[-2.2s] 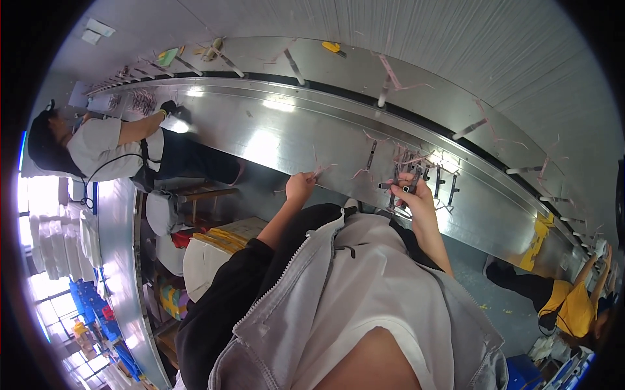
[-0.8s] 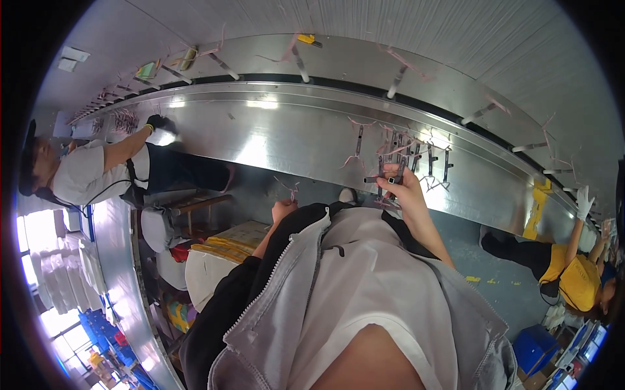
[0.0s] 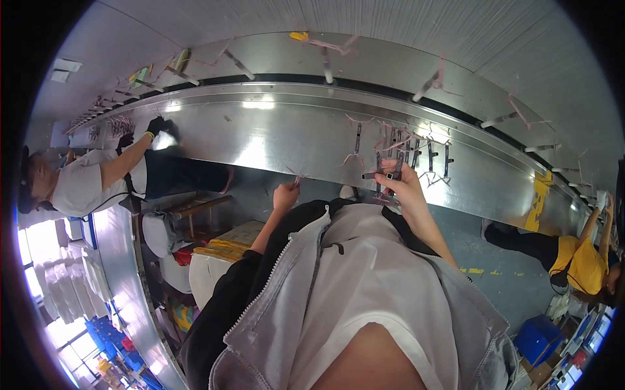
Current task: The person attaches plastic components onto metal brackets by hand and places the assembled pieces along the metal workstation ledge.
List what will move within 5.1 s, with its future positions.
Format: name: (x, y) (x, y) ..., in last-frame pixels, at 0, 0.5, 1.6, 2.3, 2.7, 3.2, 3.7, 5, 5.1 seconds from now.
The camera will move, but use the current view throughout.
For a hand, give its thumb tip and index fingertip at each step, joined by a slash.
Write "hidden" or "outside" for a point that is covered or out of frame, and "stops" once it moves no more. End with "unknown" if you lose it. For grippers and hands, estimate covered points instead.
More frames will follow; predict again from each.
dark metal bracket with pink plastic arms: (297, 181) (251, 164) (164, 175) (143, 149) (134, 144) (123, 146) (117, 146) (103, 145) (101, 144)
dark metal bracket with pink plastic arms: (378, 175) (284, 159) (164, 146) (131, 143) (120, 142) (109, 141) (102, 144) (88, 144) (87, 143)
dark metal bracket with pink plastic arms: (396, 173) (300, 154) (169, 142) (134, 140) (122, 139) (110, 137) (103, 141) (89, 140) (87, 140)
left hand: (298, 188)/(297, 186) (250, 171)/(250, 170) (166, 174)/(167, 177) (144, 149)/(144, 150) (134, 147)/(134, 147) (124, 148)/(124, 149) (117, 149)/(117, 149) (103, 148)/(103, 148) (101, 147)/(101, 148)
right hand: (379, 178)/(384, 164) (283, 161)/(291, 148) (160, 147)/(169, 137) (129, 144)/(135, 137) (118, 142)/(124, 136) (107, 141)/(111, 135) (100, 144)/(104, 139) (87, 143)/(90, 139) (86, 143)/(88, 139)

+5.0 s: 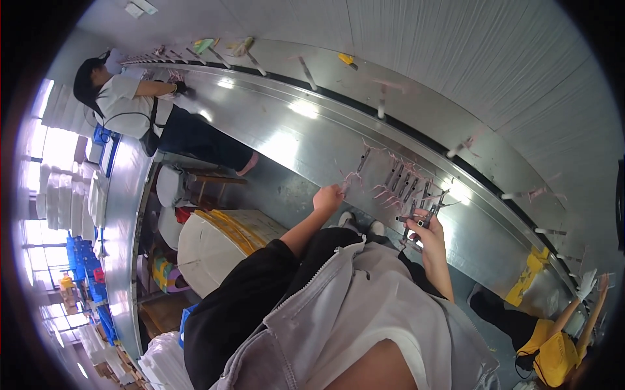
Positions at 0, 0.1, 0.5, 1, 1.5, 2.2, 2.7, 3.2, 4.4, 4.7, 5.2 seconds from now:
dark metal bracket with pink plastic arms: (344, 187) (336, 179) (301, 155) (264, 134) (237, 121) (212, 103) (201, 96) (189, 93) (175, 71) (172, 71) (165, 80)
dark metal bracket with pink plastic arms: (407, 222) (394, 211) (347, 175) (284, 140) (232, 117) (196, 100) (185, 93) (175, 83) (163, 76) (161, 74) (157, 73)
dark metal bracket with pink plastic arms: (425, 221) (412, 209) (362, 177) (296, 141) (238, 118) (199, 100) (187, 92) (177, 82) (164, 74) (162, 73) (158, 71)
left hand: (343, 194)/(337, 192) (335, 188)/(329, 187) (300, 160)/(298, 159) (261, 135)/(260, 135) (233, 124)/(232, 124) (210, 107)/(209, 106) (199, 99)/(198, 99) (188, 95)/(187, 96) (174, 70)/(176, 71) (171, 70)/(174, 70) (164, 79)/(166, 79)
right hand: (411, 222)/(415, 211) (396, 211)/(401, 200) (348, 175)/(357, 167) (282, 140)/(293, 134) (230, 118)/(240, 113) (193, 101)/(201, 97) (183, 93)/(189, 90) (174, 83)/(179, 80) unknown

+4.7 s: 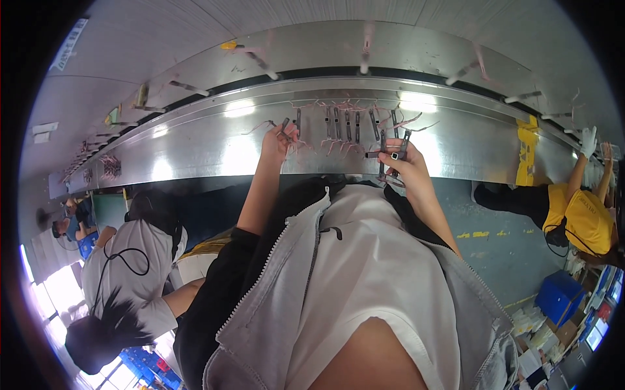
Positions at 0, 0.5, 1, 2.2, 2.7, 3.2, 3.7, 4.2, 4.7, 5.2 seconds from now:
dark metal bracket with pink plastic arms: (284, 128) (244, 158) (241, 173) (214, 170) (184, 167) (156, 165) (149, 158) (141, 158) (130, 163) (77, 185)
dark metal bracket with pink plastic arms: (382, 155) (307, 154) (296, 164) (226, 155) (178, 161) (141, 172) (122, 181) (110, 184) (97, 186) (85, 187)
dark metal bracket with pink plastic arms: (401, 152) (324, 147) (313, 157) (236, 148) (183, 153) (143, 166) (124, 180) (110, 183) (96, 185) (85, 184)
left hand: (279, 126)/(288, 125) (230, 159)/(234, 159) (229, 180)/(228, 180) (195, 175)/(196, 174) (164, 171)/(166, 169) (132, 171)/(135, 167) (126, 166)/(129, 161) (120, 166)/(123, 161) (112, 171)/(114, 166) (92, 185)/(94, 186)
right hand: (383, 157)/(387, 143) (307, 154)/(313, 140) (295, 166)/(301, 151) (226, 156)/(230, 146) (176, 161)/(181, 151) (138, 171)/(144, 162) (120, 182)/(124, 174) (108, 185)/(112, 179) (95, 187)/(98, 181) (84, 187)/(86, 181)

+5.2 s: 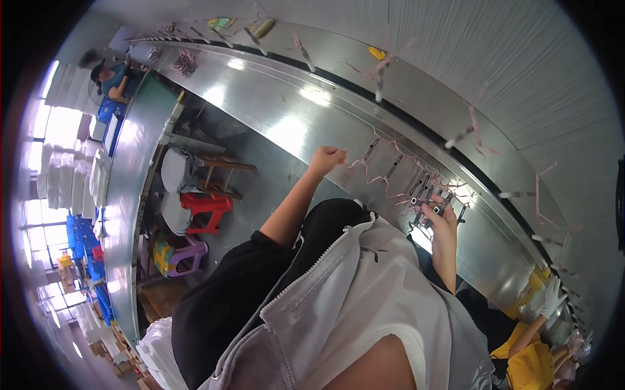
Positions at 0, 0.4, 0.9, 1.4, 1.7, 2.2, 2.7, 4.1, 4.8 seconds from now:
dark metal bracket with pink plastic arms: (424, 206) (394, 189) (358, 167) (332, 148) (317, 137) (292, 121) (232, 89) (201, 67) (193, 65)
dark metal bracket with pink plastic arms: (440, 209) (383, 168) (305, 123) (260, 98) (237, 87) (205, 72) (178, 62) (148, 58) (138, 56)
left hand: (346, 154)/(343, 158) (340, 146)/(343, 144) (282, 124)/(286, 124) (241, 100)/(240, 105) (219, 88)/(219, 93) (190, 75)/(192, 77) (165, 60)/(165, 61) (157, 52)/(156, 52) (150, 50)/(150, 51)
right hand: (426, 206)/(432, 197) (367, 168)/(374, 159) (291, 129)/(298, 120) (249, 103)/(256, 96) (228, 92)/(235, 85) (198, 77)/(205, 72) (173, 63)/(180, 60) (145, 59)/(150, 57) (137, 57)/(140, 55)

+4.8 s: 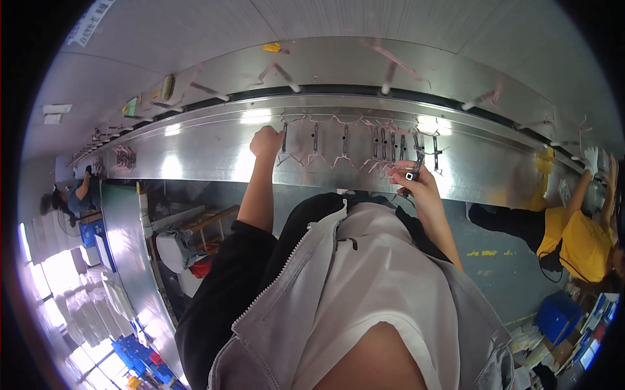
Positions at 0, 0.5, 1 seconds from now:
dark metal bracket with pink plastic arms: (284, 137) (254, 139) (254, 139)
dark metal bracket with pink plastic arms: (414, 173) (309, 157) (236, 142)
left hand: (282, 135)/(273, 136) (222, 147)/(222, 149) (184, 161)/(188, 160)
right hand: (398, 176)/(398, 165) (294, 161)/(298, 150) (227, 150)/(231, 141)

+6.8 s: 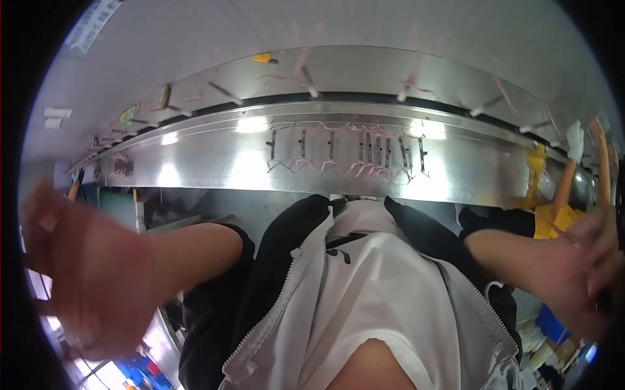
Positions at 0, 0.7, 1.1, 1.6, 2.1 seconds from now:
dark metal bracket with pink plastic arms: (272, 144) (272, 144) (272, 144) (272, 144) (166, 159)
dark metal bracket with pink plastic arms: hidden (330, 166) (263, 166) (209, 168) (174, 177)

